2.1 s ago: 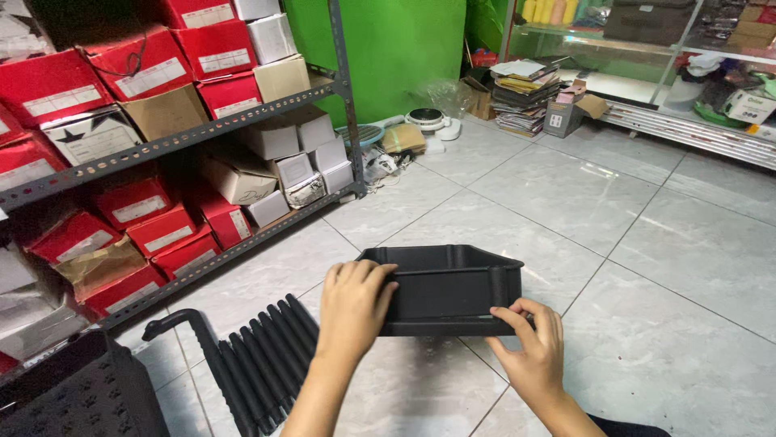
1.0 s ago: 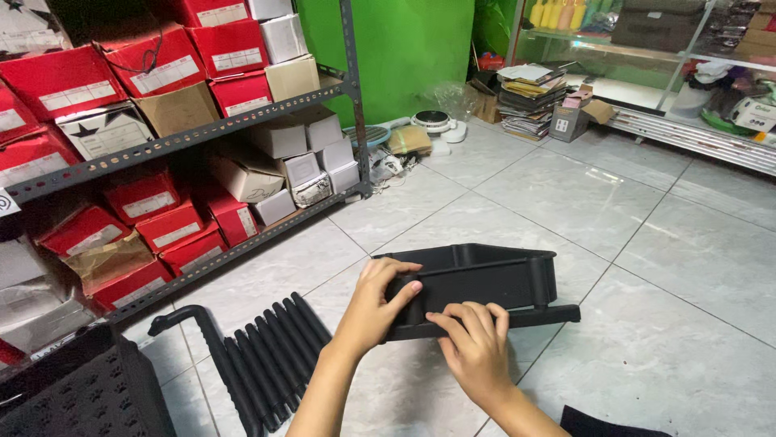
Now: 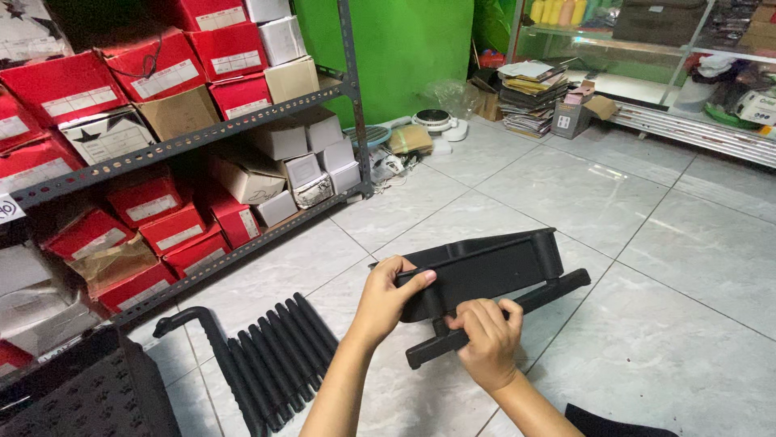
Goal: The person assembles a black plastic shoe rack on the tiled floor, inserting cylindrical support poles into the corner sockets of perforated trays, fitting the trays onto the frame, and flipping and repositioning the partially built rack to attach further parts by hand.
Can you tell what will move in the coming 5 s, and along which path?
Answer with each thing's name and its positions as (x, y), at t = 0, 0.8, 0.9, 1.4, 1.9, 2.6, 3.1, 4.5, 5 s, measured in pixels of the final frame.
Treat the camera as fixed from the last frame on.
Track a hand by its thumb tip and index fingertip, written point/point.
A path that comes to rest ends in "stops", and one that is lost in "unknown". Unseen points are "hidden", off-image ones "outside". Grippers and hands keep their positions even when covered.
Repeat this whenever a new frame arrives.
black paw-print tray: (473, 269) (470, 275) (466, 274) (449, 276) (444, 282) (418, 274) (414, 275) (425, 288) (434, 301)
black base bar with pegs: (500, 317) (485, 319) (481, 317) (451, 321) (435, 326) (417, 315) (411, 319) (377, 371) (388, 385)
left hand: (432, 274)/(415, 284) (419, 267)/(403, 279) (419, 266)/(402, 275) (445, 277)/(437, 246) (431, 272)/(426, 256) (475, 343)/(440, 323) (456, 309)/(434, 309) (422, 370)/(397, 358) (431, 392)/(405, 379)
right hand: (452, 316)/(457, 322) (497, 327)/(500, 302) (499, 325)/(500, 302) (462, 332)/(462, 310) (494, 290)/(509, 250) (474, 270)/(482, 261) (464, 279)/(462, 266) (470, 346)/(472, 326) (483, 382)/(482, 360)

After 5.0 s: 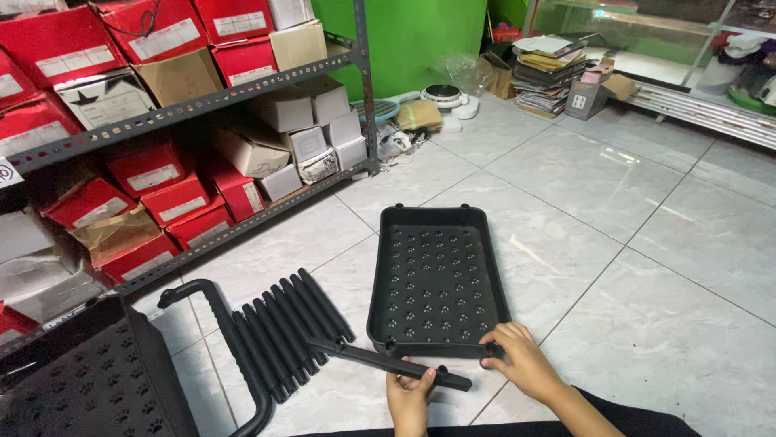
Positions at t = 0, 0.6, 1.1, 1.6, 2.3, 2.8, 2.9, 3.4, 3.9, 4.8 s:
black paw-print tray: (436, 282) (441, 283) (444, 282) (444, 282) (444, 282) (444, 282) (444, 282) (464, 289) (483, 265) (450, 272)
black base bar with pegs: (388, 363) (399, 362) (352, 298) (332, 285) (327, 300) (329, 307) stops
black base bar with pegs: hidden hidden hidden hidden hidden hidden hidden hidden (390, 246) (344, 279)
left hand: (431, 372)/(405, 357) (438, 375)/(418, 359) (383, 334)/(366, 310) (349, 311)/(333, 286) (341, 335)/(336, 311) (367, 323)/(363, 303) (379, 327)/(378, 309) (410, 350)/(412, 325) (434, 301)/(437, 294) (465, 309)/(461, 302)
right hand: (483, 364)/(483, 342) (467, 360)/(467, 340) (379, 356)/(376, 320) (353, 312)/(342, 294) (350, 335)/(344, 322) (383, 349)/(381, 312) (394, 362)/(396, 318) (425, 375)/(424, 363) (448, 318)/(453, 312) (483, 326)/(487, 313)

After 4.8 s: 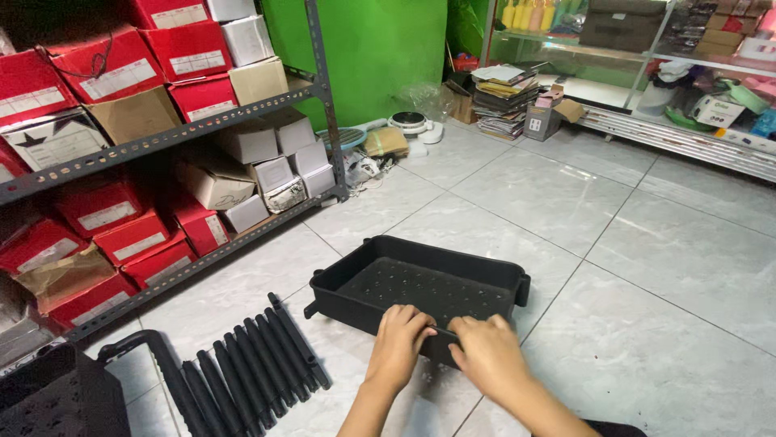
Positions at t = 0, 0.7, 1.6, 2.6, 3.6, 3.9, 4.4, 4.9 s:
black paw-print tray: (421, 295) (411, 313) (437, 309) (433, 293) (426, 289) stops
black base bar with pegs: (313, 308) hidden (350, 336) (390, 362) (376, 345) (394, 337) stops
left hand: (435, 332)/(430, 325) (398, 328)/(389, 323) (398, 369)/(379, 362) (424, 374)/(415, 355) (414, 362)/(394, 330) (404, 346)/(385, 340) (427, 342)/(406, 332) (426, 343)/(409, 326)
right hand: (454, 348)/(456, 335) (477, 350)/(475, 335) (469, 330)/(464, 328) (459, 355)/(453, 353) (428, 354)/(437, 352) (448, 338)/(459, 340) (437, 338)/(438, 305) (433, 322)/(434, 305)

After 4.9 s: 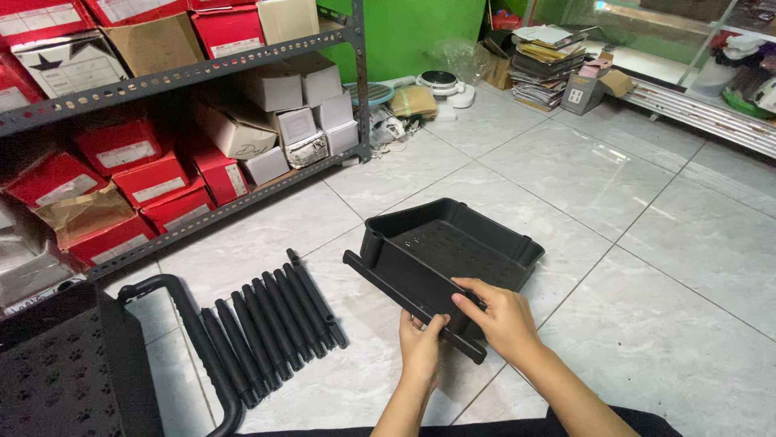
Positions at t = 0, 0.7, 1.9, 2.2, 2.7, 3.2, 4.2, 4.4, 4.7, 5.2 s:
black paw-print tray: (452, 257) (446, 254) (459, 265) (476, 267) (477, 266) (477, 262) (460, 261) (456, 256) (441, 253) (434, 249)
black base bar with pegs: (413, 306) (413, 301) (434, 325) (455, 323) (459, 328) (469, 328) (445, 329) (447, 328) (431, 314) (425, 321)
left hand: (443, 316)/(426, 297) (446, 313)/(427, 295) (397, 296)/(392, 297) (395, 293)/(403, 299) (394, 294)/(395, 294) (394, 295)/(394, 288) (438, 311)/(418, 301) (433, 310)/(414, 302) (423, 293)/(403, 284) (443, 319)/(390, 290)
right hand: (456, 297)/(457, 279) (461, 283)/(461, 270) (439, 296)/(441, 276) (428, 271)/(429, 264) (431, 276)/(426, 267) (432, 263)/(427, 252) (426, 282)/(419, 271) (451, 293)/(434, 263) (471, 288)/(479, 279) (466, 278)/(472, 270)

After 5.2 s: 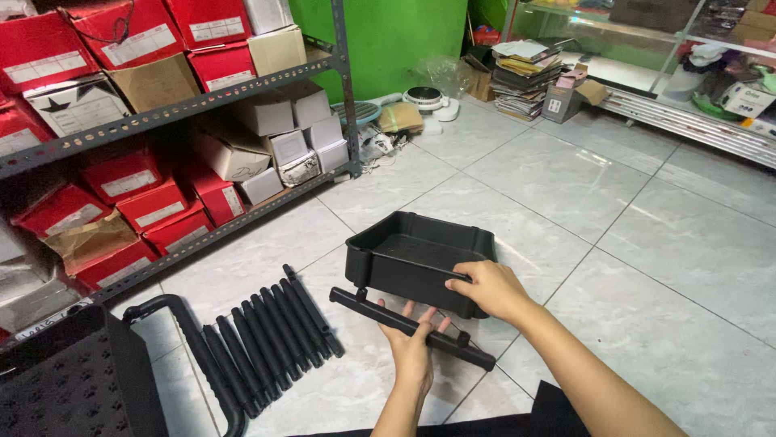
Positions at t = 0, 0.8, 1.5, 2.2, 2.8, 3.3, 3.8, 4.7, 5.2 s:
black paw-print tray: (422, 259) (433, 274) (440, 285) (446, 284) (446, 284) (446, 284) (446, 284) (433, 285) (398, 262)
black base bar with pegs: (412, 328) (384, 355) (385, 343) (349, 305) (326, 301) (321, 305) stops
left hand: (430, 325)/(379, 300) (374, 337)/(372, 333) (389, 330)/(370, 327) (361, 307)/(340, 304) (328, 324)/(324, 304) (326, 330)/(323, 314) (385, 322)/(379, 294) (401, 327)/(403, 294) (361, 316)/(362, 286)
right hand: (448, 285)/(455, 277) (459, 339)/(459, 327) (474, 357)/(473, 349) (368, 339)/(366, 306) (340, 318)/(335, 297) (335, 323)/(332, 302) (416, 316)/(419, 279) (486, 341)/(479, 317) (445, 318)/(448, 303)

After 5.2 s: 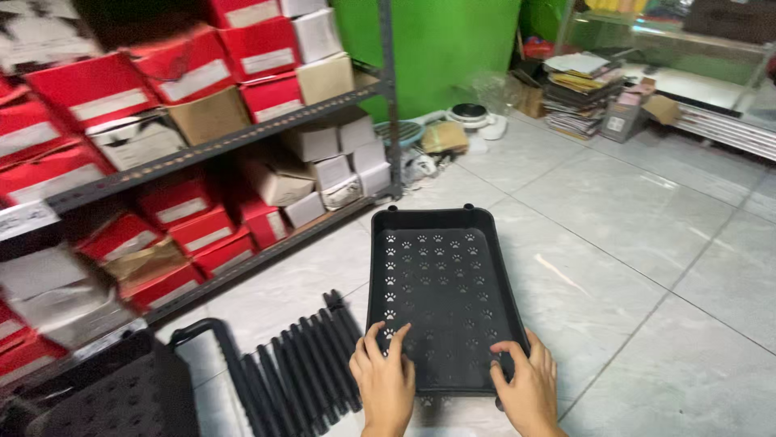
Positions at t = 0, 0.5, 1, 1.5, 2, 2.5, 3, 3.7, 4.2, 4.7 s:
black paw-print tray: (443, 301) (305, 320) (99, 425) outside outside outside outside outside (117, 397) (281, 311)
stack of black trays: (109, 396) (109, 396) (109, 396) (109, 396) (109, 396) outside outside outside outside outside
left hand: (402, 361)/(405, 328) (266, 409)/(254, 369) outside outside outside outside outside outside outside (156, 424)/(184, 392)
right hand: (493, 367)/(496, 350) (381, 365)/(373, 357) outside outside outside/(207, 411) (181, 433)/outside (202, 415)/outside (202, 416)/outside (233, 354)/(213, 377) (381, 304)/(355, 314)

